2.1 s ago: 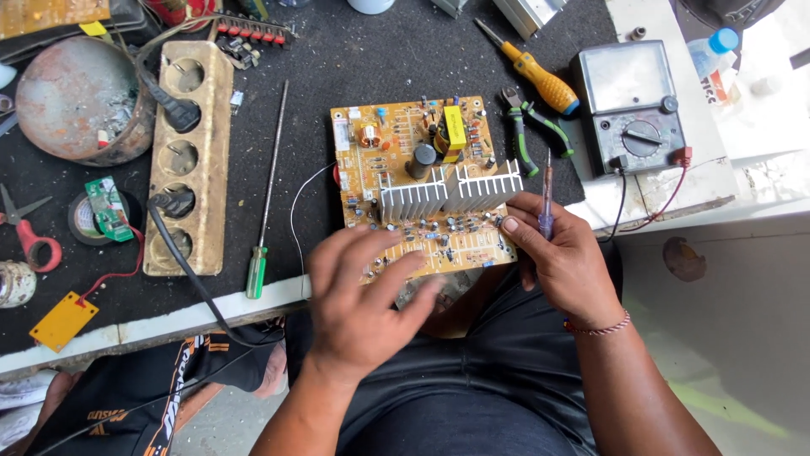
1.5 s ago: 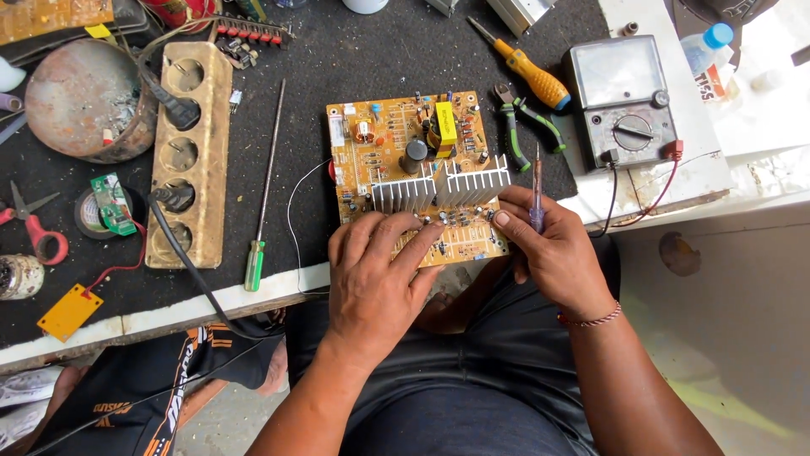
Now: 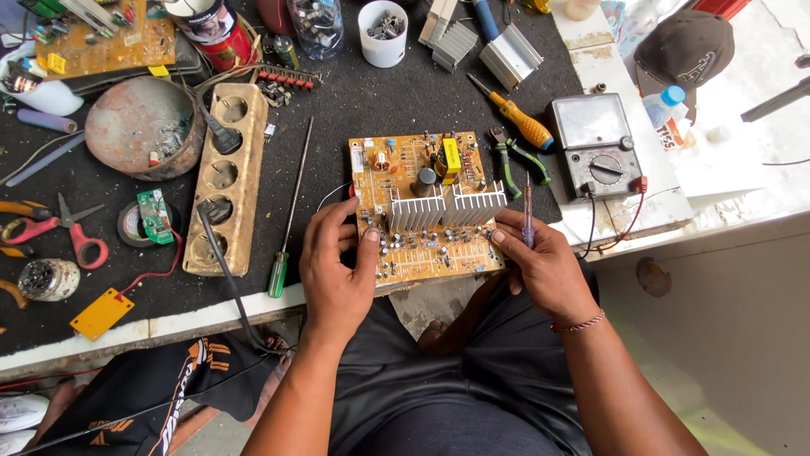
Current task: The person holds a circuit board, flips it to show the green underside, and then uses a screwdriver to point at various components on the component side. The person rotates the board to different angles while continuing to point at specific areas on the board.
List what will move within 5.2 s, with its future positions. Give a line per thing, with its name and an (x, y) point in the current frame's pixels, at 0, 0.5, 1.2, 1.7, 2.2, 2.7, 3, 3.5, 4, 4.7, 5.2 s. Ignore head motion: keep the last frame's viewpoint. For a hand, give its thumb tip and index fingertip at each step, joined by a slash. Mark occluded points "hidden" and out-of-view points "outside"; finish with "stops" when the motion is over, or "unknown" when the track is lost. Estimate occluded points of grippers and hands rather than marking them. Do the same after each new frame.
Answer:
small clear purple tester screwdriver: (528, 217) (529, 217) (530, 224) (533, 227) (539, 229) (544, 236) (541, 231) (536, 224) stops
left hand: (370, 230)/(354, 201) (372, 227)/(342, 192) (368, 229)/(344, 194) (351, 221)/(330, 194) (353, 230)/(341, 197) (362, 235)/(345, 199) (364, 233)/(345, 201) (382, 254)/(353, 207) (401, 257)/(353, 206) (396, 246)/(360, 210) (396, 245)/(361, 212)
right hand: (499, 239)/(498, 217) (499, 239)/(499, 215) (497, 237)/(493, 207) (500, 244)/(497, 210) (509, 251)/(501, 217) (512, 256)/(506, 225) (508, 247)/(502, 219) (502, 242)/(496, 218) stops

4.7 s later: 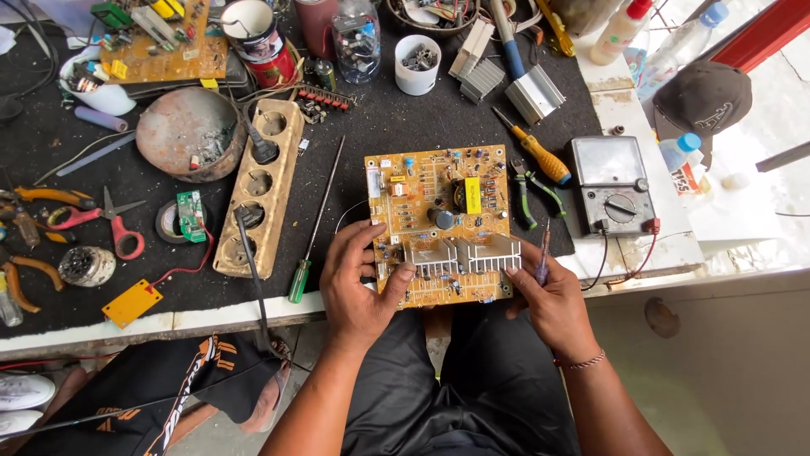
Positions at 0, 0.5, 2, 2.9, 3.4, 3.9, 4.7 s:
orange circuit board with heat sinks: (439, 227) (440, 229) (475, 233) (456, 226) (446, 224) (435, 204) (435, 210)
small clear purple tester screwdriver: (544, 257) (544, 257) (594, 266) (562, 249) (555, 238) (521, 239) (540, 257)
red solder wire spool: hidden hidden (375, 215) (320, 211) (320, 228) stops
left hand: (412, 267)/(381, 230) (413, 266)/(382, 231) (401, 260)/(390, 219) (324, 233)/(336, 202) (418, 289)/(389, 210) (448, 233)/(354, 174) (492, 265)/(436, 202)
right hand: (512, 272)/(515, 244) (511, 270)/(514, 242) (553, 271)/(558, 258) (525, 260)/(526, 240) (517, 256)/(519, 231) (485, 264)/(487, 205) (504, 277)/(501, 246)

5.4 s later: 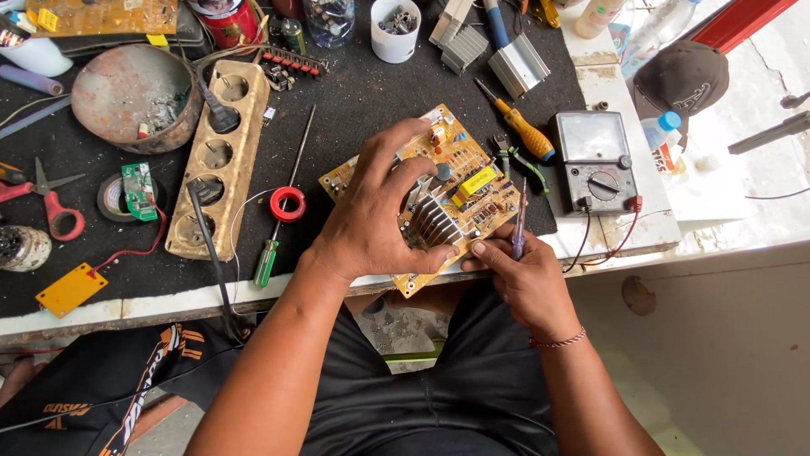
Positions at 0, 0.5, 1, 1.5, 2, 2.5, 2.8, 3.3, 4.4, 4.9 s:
small clear purple tester screwdriver: (520, 225) (521, 234) (529, 249) (495, 286) (473, 282) (465, 277) (464, 272) (469, 272) (465, 275) (462, 274)
left hand: (448, 244)/(433, 174) (457, 253)/(431, 174) (433, 242)/(445, 166) (438, 243)/(413, 165) (425, 227)/(405, 166) (428, 226)/(406, 163) (427, 228)/(420, 171) stops
right hand: (477, 244)/(481, 248) (481, 258)/(478, 261) (502, 265)/(515, 278) (492, 301)/(485, 278) (477, 304)/(461, 267) (465, 293)/(451, 259) (472, 287)/(450, 254) (485, 286)/(454, 252) (473, 293)/(455, 259) (469, 291)/(452, 257)

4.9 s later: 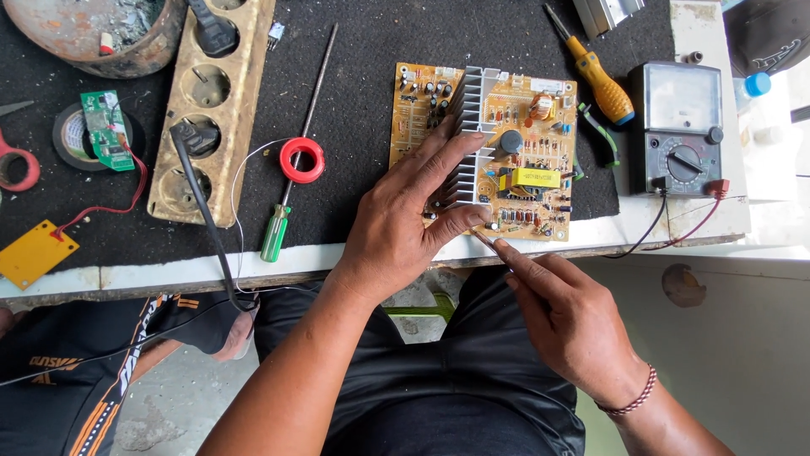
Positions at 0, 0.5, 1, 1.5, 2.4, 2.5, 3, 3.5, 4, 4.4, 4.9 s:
small clear purple tester screwdriver: (509, 262) (513, 259) (511, 259) (497, 265) (509, 266) (508, 267) hidden hidden hidden (527, 272) (512, 260)
right hand: (515, 282)/(499, 242) (524, 278)/(500, 237) (519, 279)/(495, 237) (499, 284)/(488, 244) (521, 280)/(496, 242) (522, 280)/(493, 242) (521, 294)/(484, 233) (526, 278)/(475, 215) (545, 263)/(479, 227) (534, 287)/(516, 246) (521, 270)/(496, 234)

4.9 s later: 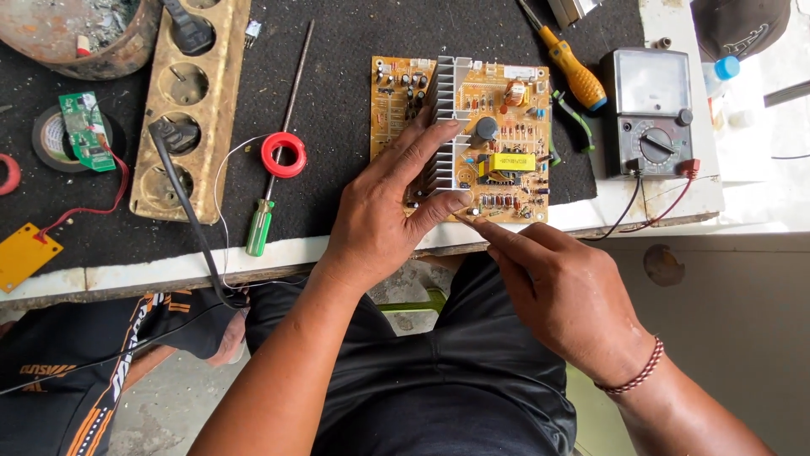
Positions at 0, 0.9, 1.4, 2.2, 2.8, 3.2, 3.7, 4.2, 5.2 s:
small clear purple tester screwdriver: (491, 244) (504, 214) (499, 245) (486, 247) (484, 248) (486, 248) (490, 246) (501, 210) (497, 246)
right hand: (500, 254)/(475, 220) (497, 220)/(474, 215) (508, 254)/(484, 223) (499, 253)/(471, 221) (496, 253)/(469, 222) (502, 257)/(471, 221) (501, 254)/(463, 213) (491, 216)/(474, 216) (503, 252)/(480, 220)

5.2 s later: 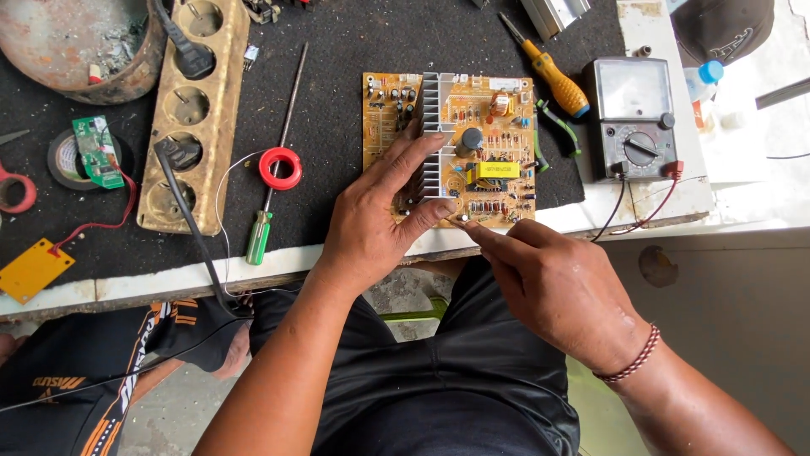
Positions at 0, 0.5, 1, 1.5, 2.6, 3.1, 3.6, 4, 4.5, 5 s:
small clear purple tester screwdriver: (485, 248) (481, 250) (489, 230) (496, 235) (481, 252) (479, 250) (493, 238) (487, 243) (485, 242) (471, 252)
right hand: (491, 255)/(468, 224) (487, 255)/(460, 222) (484, 231)/(453, 216) (484, 239)/(462, 227) (485, 262)/(465, 224) (482, 257)/(460, 224) (481, 244)/(457, 224) (478, 246)/(453, 231) (474, 245)/(451, 235) (476, 265)/(455, 230)

